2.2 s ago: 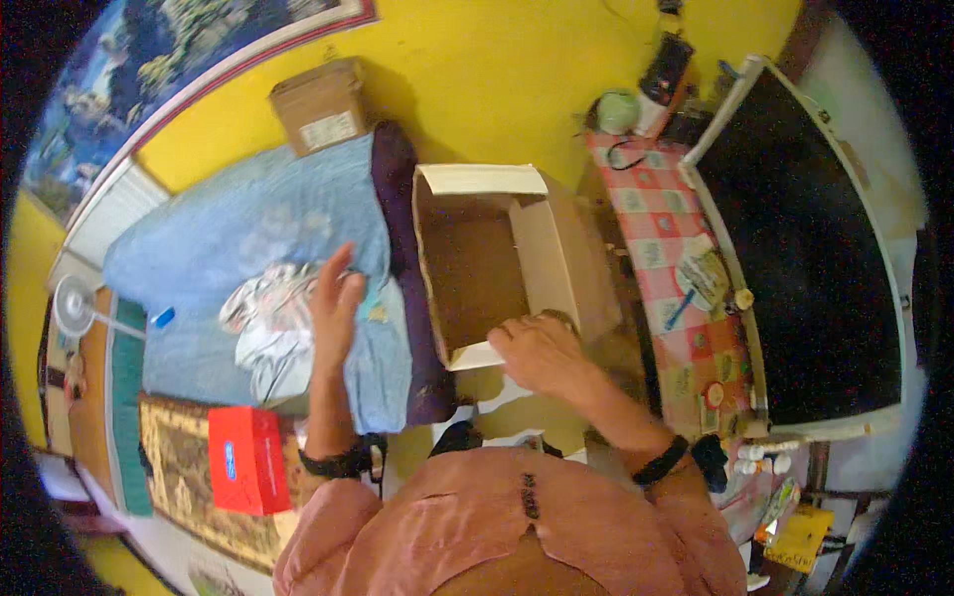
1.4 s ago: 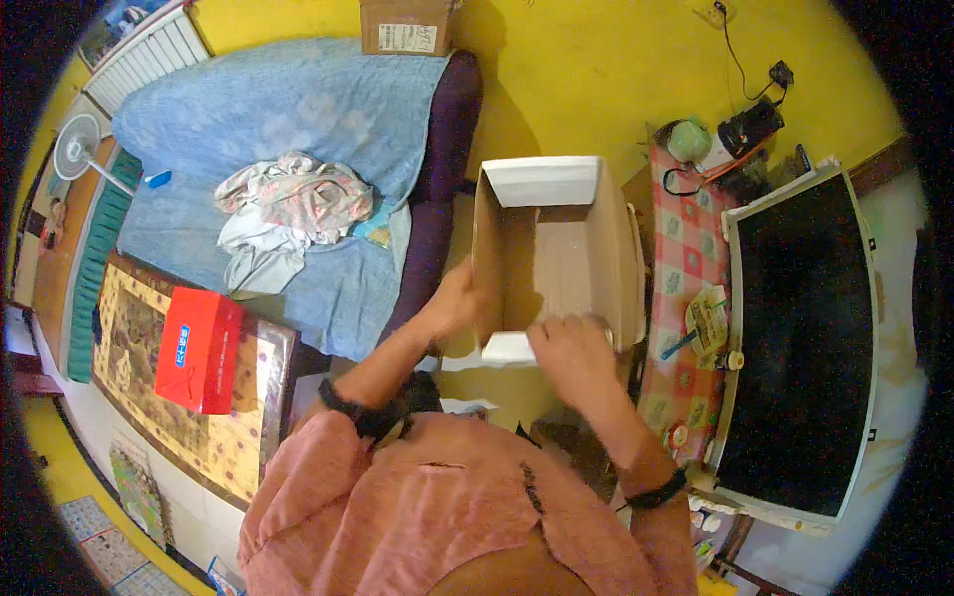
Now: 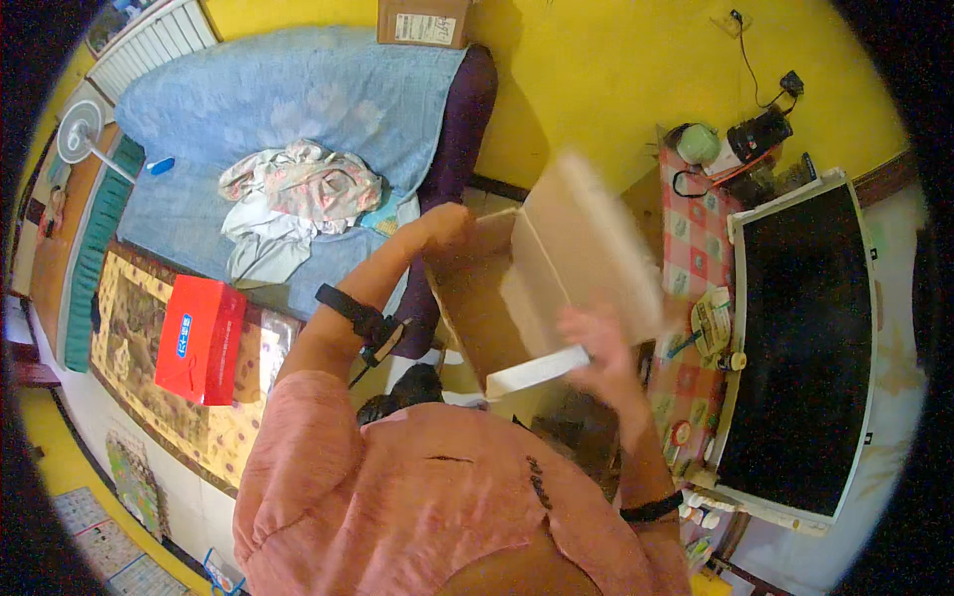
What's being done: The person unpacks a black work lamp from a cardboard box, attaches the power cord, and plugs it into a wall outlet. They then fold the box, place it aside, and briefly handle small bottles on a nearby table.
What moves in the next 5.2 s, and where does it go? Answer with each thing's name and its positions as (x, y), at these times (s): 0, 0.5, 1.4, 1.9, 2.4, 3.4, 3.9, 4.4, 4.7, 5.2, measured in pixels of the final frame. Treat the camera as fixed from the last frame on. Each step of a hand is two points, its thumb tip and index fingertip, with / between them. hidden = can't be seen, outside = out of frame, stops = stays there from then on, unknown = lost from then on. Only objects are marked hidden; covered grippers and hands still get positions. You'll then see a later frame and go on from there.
printed cardboard box: (540, 283) (543, 280) (631, 139) (687, 149) (687, 172) (567, 265) (563, 272) (590, 250) (622, 278) (532, 210)
left hand: (461, 240)/(459, 239) (489, 223)/(485, 221) (551, 142)/(565, 104) (394, 22)/outside (502, 61)/(512, 31) (516, 210)/(509, 195) (517, 200)/(509, 194) (550, 197)/(550, 190) (541, 237)/(550, 216) (453, 230)/(453, 220)
right hand: (571, 370)/(580, 314) (610, 349)/(630, 294) (700, 234)/(730, 205) (748, 243)/(786, 236) (745, 254)/(778, 243) (621, 310)/(626, 293) (608, 316)/(626, 282) (605, 310)/(615, 291) (608, 278)/(608, 272) (643, 482)/(660, 471)

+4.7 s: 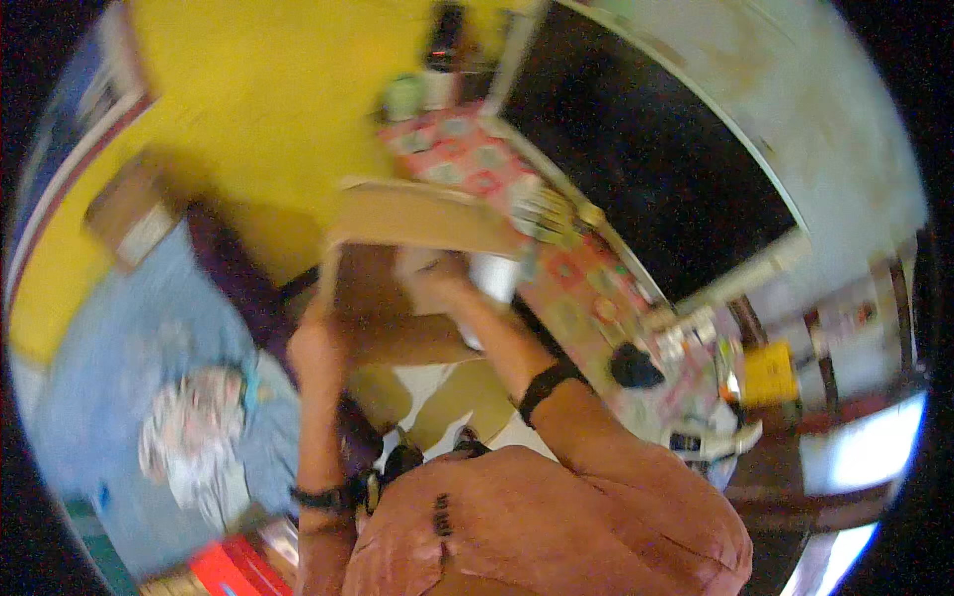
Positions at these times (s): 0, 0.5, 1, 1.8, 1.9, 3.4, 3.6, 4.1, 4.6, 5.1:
printed cardboard box: (417, 276) (321, 290) (401, 257) (445, 252) (444, 251) (391, 218) (388, 227) (380, 362) (387, 351) (412, 352)
dark blue cloth: (635, 365) (624, 363) (537, 314) (465, 226) (464, 227) (449, 316) (463, 309) (478, 353) (482, 330) (457, 267)
left hand: (331, 315)/(323, 293) (287, 364)/(281, 357) (371, 331)/(360, 326) (422, 351)/(391, 312) (422, 351)/(392, 311) (379, 307)/(344, 285) (380, 319)/(358, 306) (345, 284)/(355, 250) (316, 269)/(302, 249) (333, 330)/(329, 322)
right hand: (418, 278)/(414, 274) (618, 370)/(622, 349) (559, 282)/(545, 264) (475, 186)/(474, 184) (474, 184)/(473, 182) (441, 266)/(445, 243) (450, 255)/(452, 244) (434, 323)/(432, 316) (447, 316)/(444, 305) (454, 246)/(452, 227)

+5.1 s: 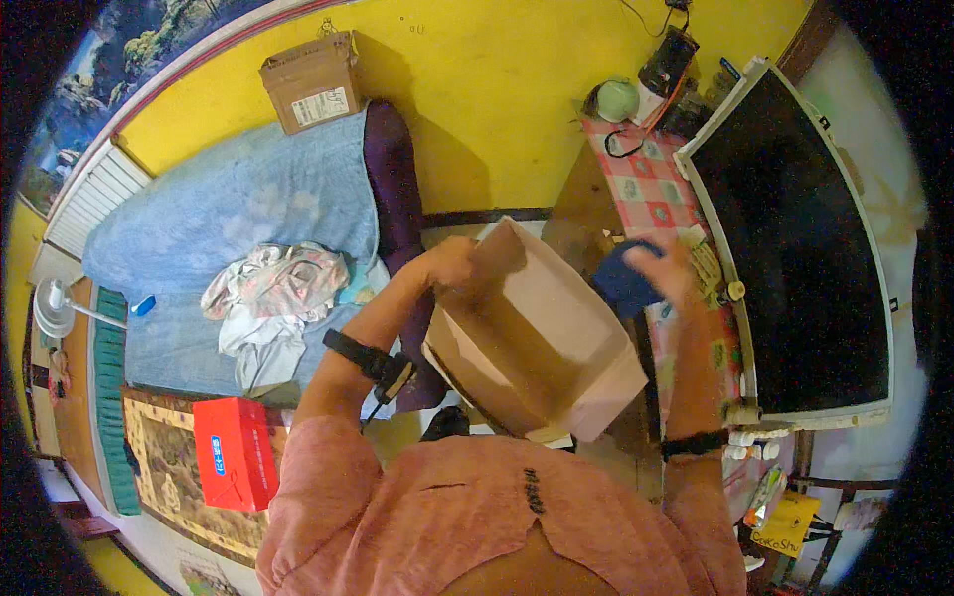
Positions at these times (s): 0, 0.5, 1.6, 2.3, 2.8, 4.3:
printed cardboard box: (534, 331) (589, 285) (604, 318) (596, 296) (598, 276) (601, 304)
dark blue cloth: (626, 277) (608, 268) (556, 306) (587, 297) (615, 265) (585, 303)
left hand: (474, 276)/(472, 266) (515, 279)/(513, 252) (533, 304)/(542, 256) (520, 283)/(526, 232) (521, 280)/(517, 235) (524, 275)/(533, 226)
right hand: (629, 257)/(632, 239) (640, 263)/(638, 254) (544, 292)/(543, 272) (588, 292)/(584, 278) (631, 268)/(638, 266) (583, 292)/(579, 275)

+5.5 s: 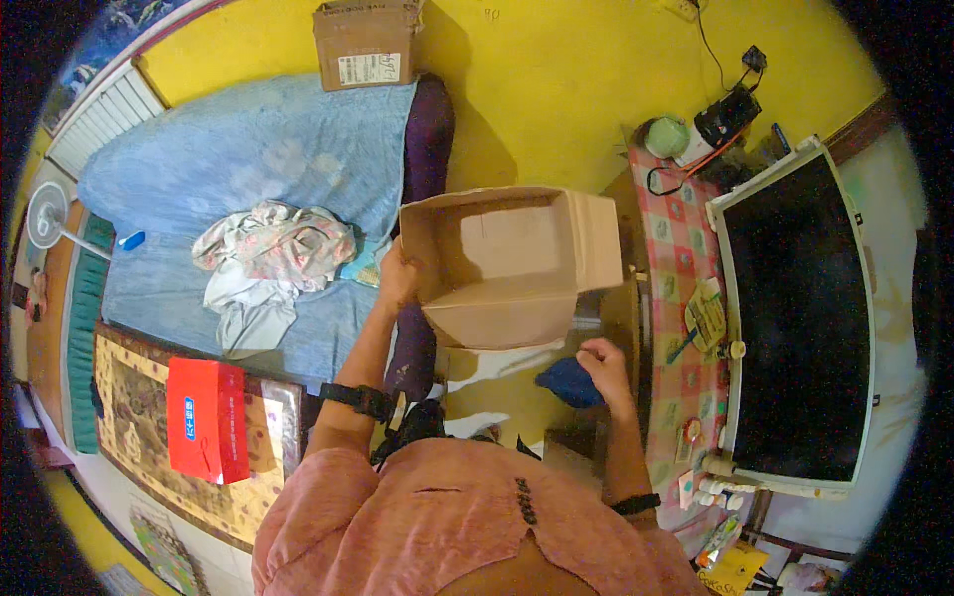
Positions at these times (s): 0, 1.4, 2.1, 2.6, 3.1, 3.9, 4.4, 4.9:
printed cardboard box: (504, 265) (508, 326) (575, 371) (541, 377) (528, 367) (615, 351) (628, 331) (631, 335)
dark blue cloth: (571, 381) (506, 389) (551, 394) (525, 427) (514, 432) (606, 356) (621, 340) (623, 355)
left hand: (417, 256)/(415, 233) (429, 273)/(429, 258) (426, 317)/(428, 304) (493, 328)/(493, 316) (501, 315)/(510, 315) (528, 407)/(525, 403) (536, 391)/(533, 383) (528, 389)/(526, 382)
right hand: (580, 353)/(585, 347) (531, 372)/(520, 371) (571, 396)/(560, 391) (546, 415)/(539, 413) (530, 412)/(524, 410) (618, 360)/(611, 353) (635, 364)/(628, 361) (643, 366)/(636, 364)

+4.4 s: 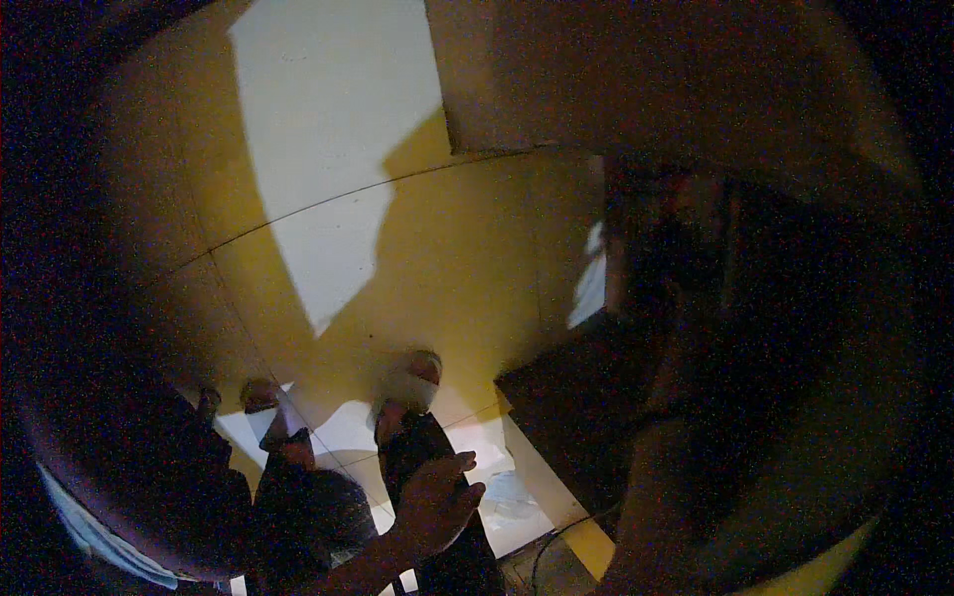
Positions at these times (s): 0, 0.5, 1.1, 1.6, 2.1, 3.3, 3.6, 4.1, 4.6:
printed cardboard box: (678, 238) (684, 249) (680, 196) hidden hidden hidden hidden hidden hidden
dark blue cloth: (663, 261) (664, 298) (671, 244) (458, 407) (347, 521) outside outside outside outside
left hand: (477, 490)/(466, 457) (457, 498)/(446, 466) (463, 479)/(456, 449) (389, 507)/(380, 481) (341, 556)/(328, 534) outside outside outside outside
right hand: (703, 349)/(681, 323) (719, 358)/(696, 334) (700, 350)/(677, 330) (426, 464)/(414, 428) outside/(324, 561) unknown

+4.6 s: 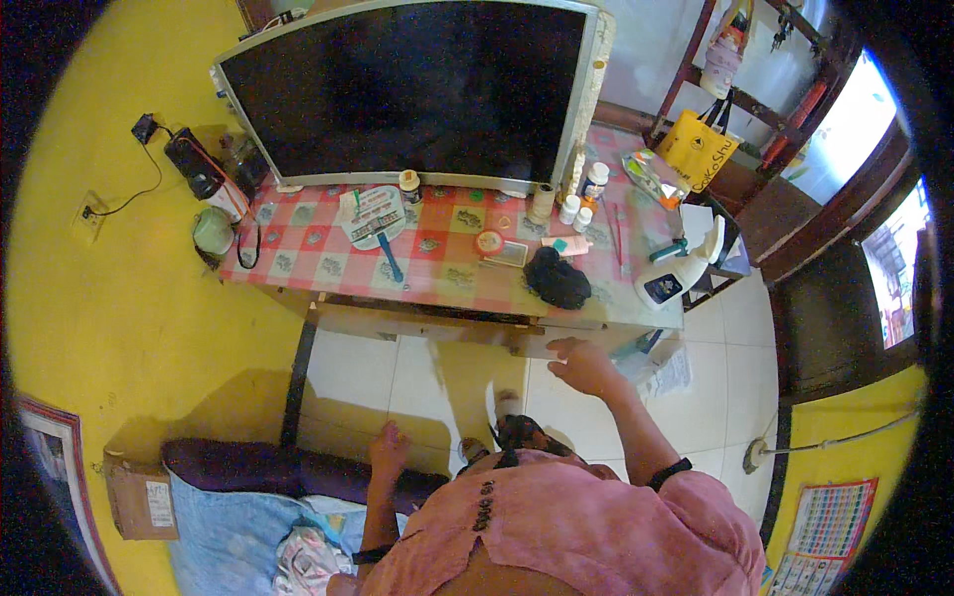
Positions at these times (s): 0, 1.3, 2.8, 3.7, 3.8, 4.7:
beige bottle with dark cap: (541, 203) (491, 210) (434, 237) stops
pair of small white bottles: (575, 215) (575, 215) (571, 212) (561, 183) (525, 192) (301, 232)
left hand: (405, 438)/(393, 423) (429, 304)/(424, 285) (428, 291)/(421, 273) (459, 278)/(443, 251) (457, 262)/(442, 228) (306, 242)/(300, 221)
right hand: (554, 366)/(553, 346) (487, 217)/(493, 200) (568, 222)/(577, 204) (563, 190)/(559, 171) (528, 206)/(521, 182) (305, 242)/(298, 222)

